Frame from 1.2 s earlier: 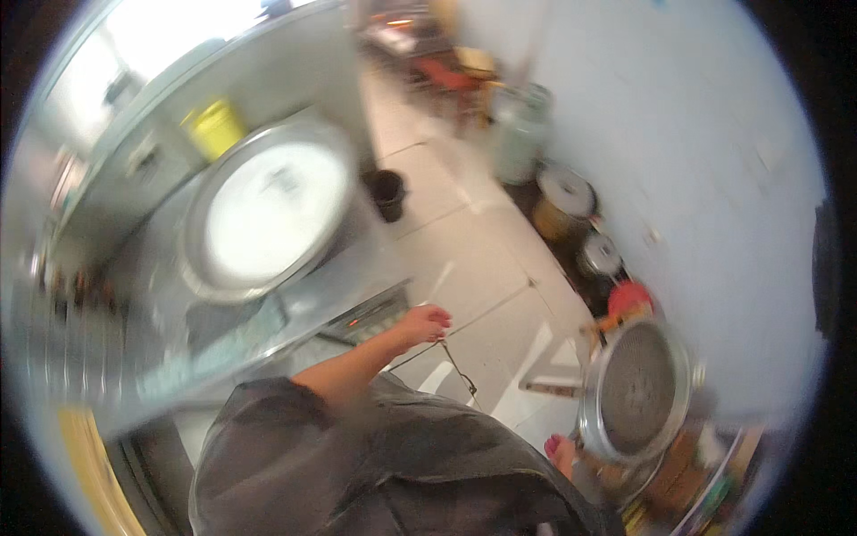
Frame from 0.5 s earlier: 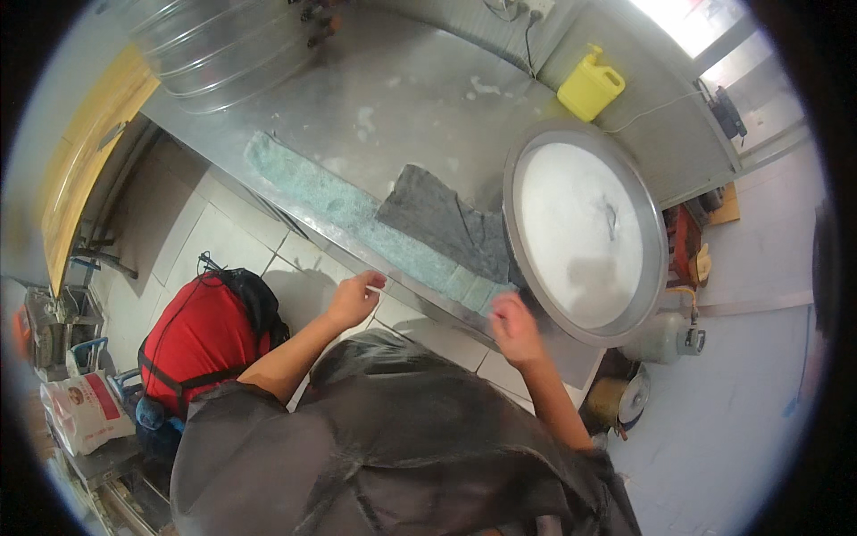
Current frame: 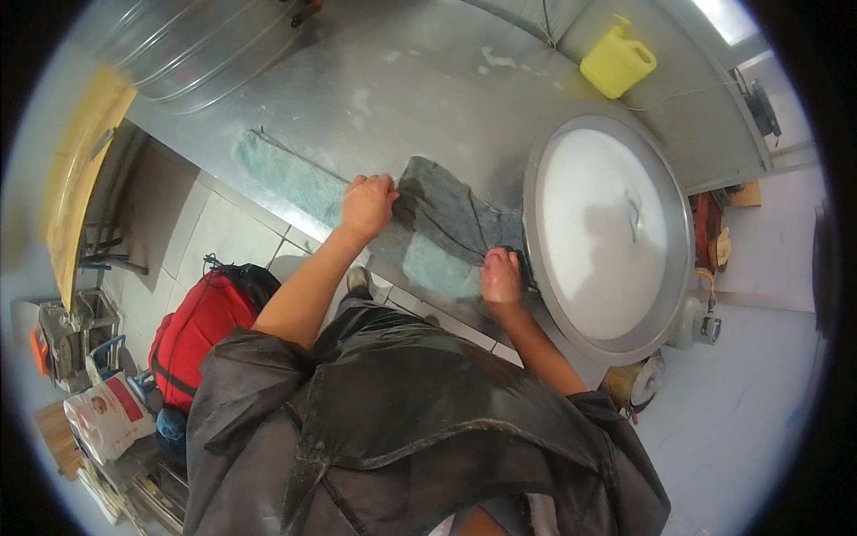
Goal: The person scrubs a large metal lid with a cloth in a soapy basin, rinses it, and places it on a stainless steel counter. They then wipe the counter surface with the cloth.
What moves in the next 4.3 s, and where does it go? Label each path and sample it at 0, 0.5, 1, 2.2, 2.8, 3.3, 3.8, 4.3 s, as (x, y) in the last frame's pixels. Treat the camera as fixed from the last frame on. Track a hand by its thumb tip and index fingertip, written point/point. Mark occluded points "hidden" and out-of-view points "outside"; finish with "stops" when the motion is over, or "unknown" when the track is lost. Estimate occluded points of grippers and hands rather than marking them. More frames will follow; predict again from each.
dark gray cloth: (455, 214) (374, 162) (394, 136) (390, 171) (409, 128) (425, 123) (374, 110) (396, 127)
left hand: (394, 192)/(388, 185) (324, 166)/(327, 157) (317, 138)/(325, 127) (343, 140)/(355, 127) (341, 141)/(352, 129) (318, 106)/(337, 104) (277, 124)/(279, 114) (385, 91)/(386, 84)
right hand: (484, 269)/(486, 259) (415, 220)/(420, 217) (436, 202)/(444, 195) (448, 190)/(453, 184) (479, 130)/(488, 129) (522, 231)/(540, 234) (435, 142)/(447, 134) (450, 175)/(456, 169)

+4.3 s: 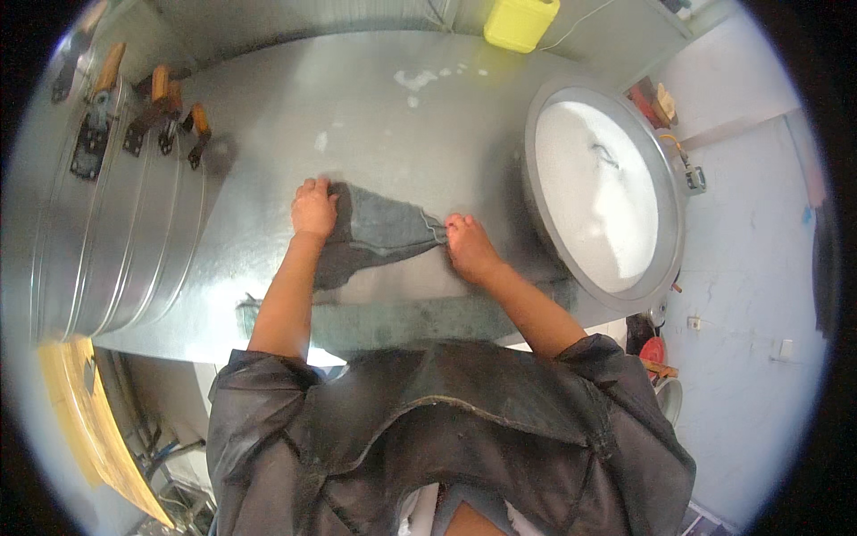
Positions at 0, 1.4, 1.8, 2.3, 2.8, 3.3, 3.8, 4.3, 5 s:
dark gray cloth: (375, 230) (375, 158) (375, 194) (374, 225) (384, 183) (416, 218) (437, 214) (634, 240) (633, 173)
left hand: (332, 193)/(327, 184) (280, 201)/(282, 193) (329, 244)/(331, 197) (316, 236)/(318, 213) (339, 204)/(330, 178) (411, 250)/(411, 219) (452, 246)/(446, 228) (635, 246)/(639, 205) (629, 175)/(633, 174)
right hand: (448, 240)/(449, 231) (475, 202)/(477, 196) (430, 223)/(437, 197) (433, 225)/(434, 216) (458, 248)/(463, 241) (499, 301)/(506, 294) (610, 296)/(616, 292) (634, 242)/(660, 208) (660, 181)/(657, 165)

